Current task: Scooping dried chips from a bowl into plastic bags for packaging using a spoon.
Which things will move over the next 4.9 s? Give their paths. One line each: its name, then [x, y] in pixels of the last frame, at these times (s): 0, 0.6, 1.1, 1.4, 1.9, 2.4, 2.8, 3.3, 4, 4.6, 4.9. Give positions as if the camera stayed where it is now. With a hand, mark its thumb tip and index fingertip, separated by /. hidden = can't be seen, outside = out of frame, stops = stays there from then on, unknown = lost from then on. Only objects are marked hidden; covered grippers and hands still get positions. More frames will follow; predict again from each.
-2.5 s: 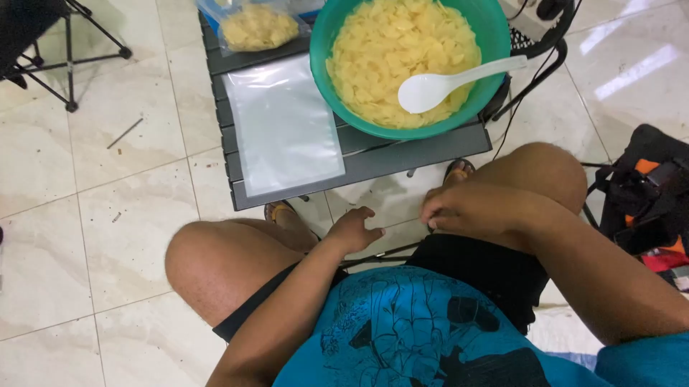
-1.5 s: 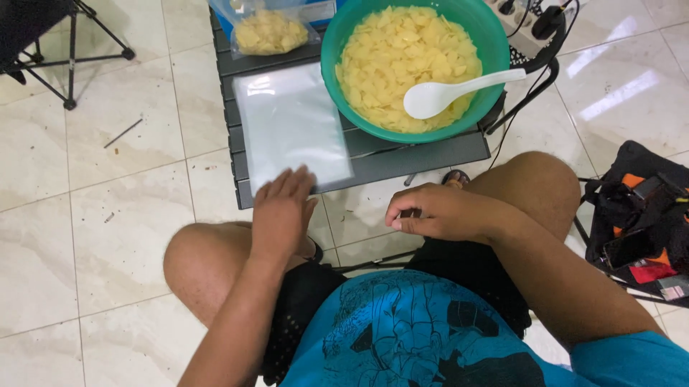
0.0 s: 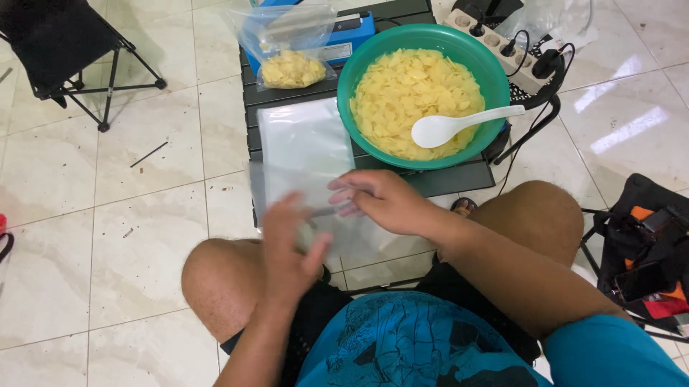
clear plastic bag: [312, 209] [319, 250] [351, 270] [364, 275] [364, 259] [358, 256] [354, 246] [377, 223] [382, 281] [407, 238] [403, 231]
left hand: [330, 232]/[313, 211] [300, 251]/[274, 268] [349, 269]/[341, 287] [356, 258]/[360, 279] [355, 244]/[345, 267] [340, 240]/[324, 260] [343, 223]/[331, 241] [372, 234]/[360, 240] [409, 240]/[403, 243] [327, 223]/[334, 223] [321, 222]/[327, 214]
right hand: [351, 195]/[327, 186] [375, 214]/[378, 185] [368, 253]/[383, 267] [357, 267]/[367, 269] [374, 292]/[362, 277] [369, 269]/[370, 263] [382, 272]/[353, 253] [367, 263]/[374, 264] [348, 285]/[334, 250] [400, 229]/[358, 200] [413, 215]/[348, 202]

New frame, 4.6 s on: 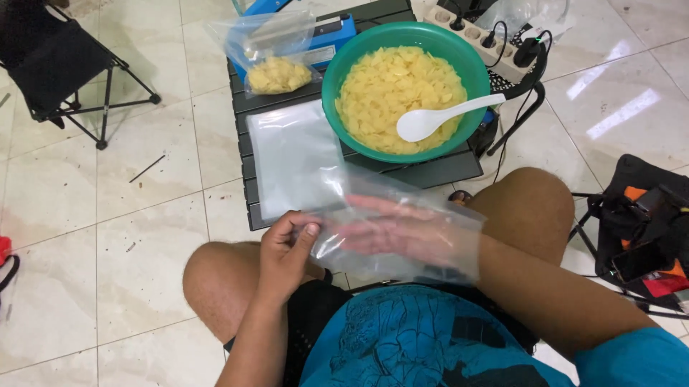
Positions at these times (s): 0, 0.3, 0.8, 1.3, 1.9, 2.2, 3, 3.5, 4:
clear plastic bag: [393, 230] [388, 224] [345, 198] [370, 228] [370, 292] [369, 287] [374, 237] [350, 231] [305, 154]
white plastic spoon: [441, 116] [441, 116] [441, 116] [441, 116] [441, 116] [441, 116] [430, 100] [461, 83] [414, 95]
left hand: [316, 221]/[323, 221] [311, 221]/[317, 213] [255, 212]/[294, 170] [259, 251]/[270, 177] [354, 238]/[385, 240] [349, 239]/[371, 256] [320, 201]/[348, 200] [303, 202]/[328, 194] [251, 145]/[278, 137]
right hand: [385, 221]/[345, 197] [393, 206]/[333, 199] [340, 228]/[292, 184] [377, 266]/[314, 249] [408, 316]/[388, 310] [412, 275]/[415, 282] [463, 97]/[465, 100] [484, 77]/[478, 78] [430, 94]/[422, 92]

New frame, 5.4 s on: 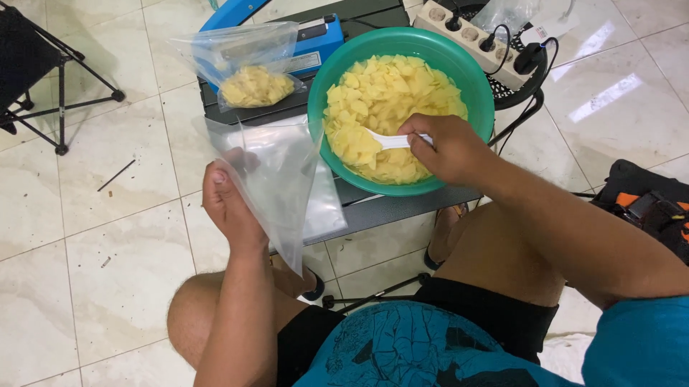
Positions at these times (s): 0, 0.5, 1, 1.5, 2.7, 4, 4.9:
clear plastic bag: [273, 183] [275, 182] [281, 184] [283, 183] [307, 148] [315, 151] [309, 152]
white plastic spoon: [393, 141] [392, 154] [392, 160] [391, 159] [416, 109] [328, 120] [345, 125]
left hand: [209, 170]/[246, 173] [222, 174]/[253, 159] [228, 175]/[255, 157] [232, 175]/[256, 157] [247, 134]/[271, 121] [269, 130]/[286, 116] [264, 135]/[282, 122]
right hand: [413, 134]/[401, 130] [412, 152]/[399, 152] [412, 159]/[402, 162] [410, 160]/[402, 161] [449, 105]/[436, 100] [354, 103]/[362, 113] [387, 125]/[384, 126]

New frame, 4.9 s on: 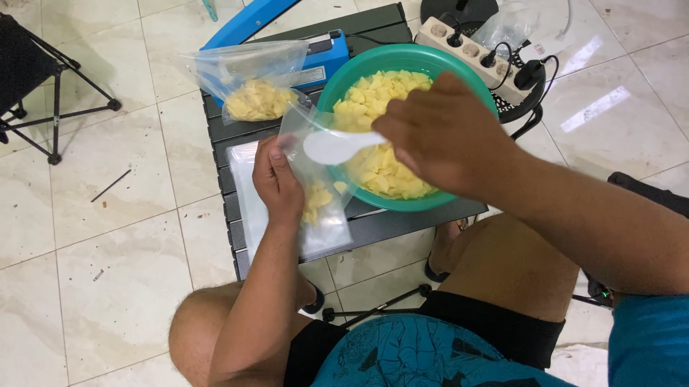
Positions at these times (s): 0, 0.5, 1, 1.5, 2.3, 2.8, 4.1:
clear plastic bag: [318, 168] [316, 165] [316, 164] [314, 166] [259, 143] [263, 140] [275, 160]
white plastic spoon: [355, 142] [347, 136] [347, 124] [341, 150] [251, 125] [257, 133] [301, 135]
left hand: [274, 151]/[291, 137] [269, 152]/[284, 136] [270, 151]/[285, 134] [264, 150]/[278, 136] [191, 166]/[202, 137] [216, 129]/[224, 128] [224, 164]/[229, 155]
right hand: [398, 142]/[396, 143] [386, 132]/[388, 149] [391, 114]/[383, 123] [375, 153]/[357, 138] [264, 83]/[278, 99] [273, 91]/[276, 109] [316, 113]/[308, 108]

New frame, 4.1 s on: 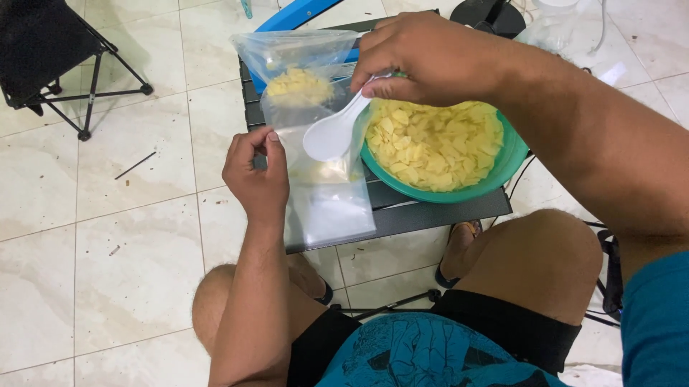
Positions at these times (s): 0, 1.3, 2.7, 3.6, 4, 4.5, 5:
white plastic spoon: [349, 115] [488, 80] [437, 125] [433, 118] [439, 114] [438, 135] [433, 151]
left hand: [270, 138]/[276, 131] [273, 144]/[280, 139] stops
right hand: [366, 94]/[357, 90] [529, 73]/[520, 72] [458, 120]/[449, 117] [459, 111]/[447, 109] [466, 108]/[454, 106] [468, 128]/[456, 127] [458, 145]/[449, 147]

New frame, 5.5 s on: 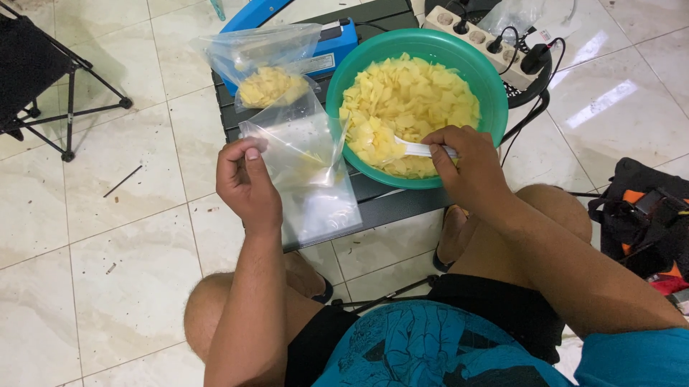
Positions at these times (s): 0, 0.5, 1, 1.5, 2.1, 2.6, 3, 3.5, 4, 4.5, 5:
white plastic spoon: [409, 148] [409, 147] [421, 121] [437, 66] [359, 92] [352, 99] [321, 119] [333, 106] [497, 76] [444, 107] [424, 126]
right hand: [433, 142]/[425, 143] [433, 142]/[423, 143] [453, 114]/[440, 113] [469, 50]/[459, 58] [388, 67]/[381, 80] [379, 77]/[373, 78] [368, 91]/[343, 105] [381, 77]/[375, 98] [532, 66]/[526, 75] [463, 100]/[457, 100] [448, 121]/[443, 117]

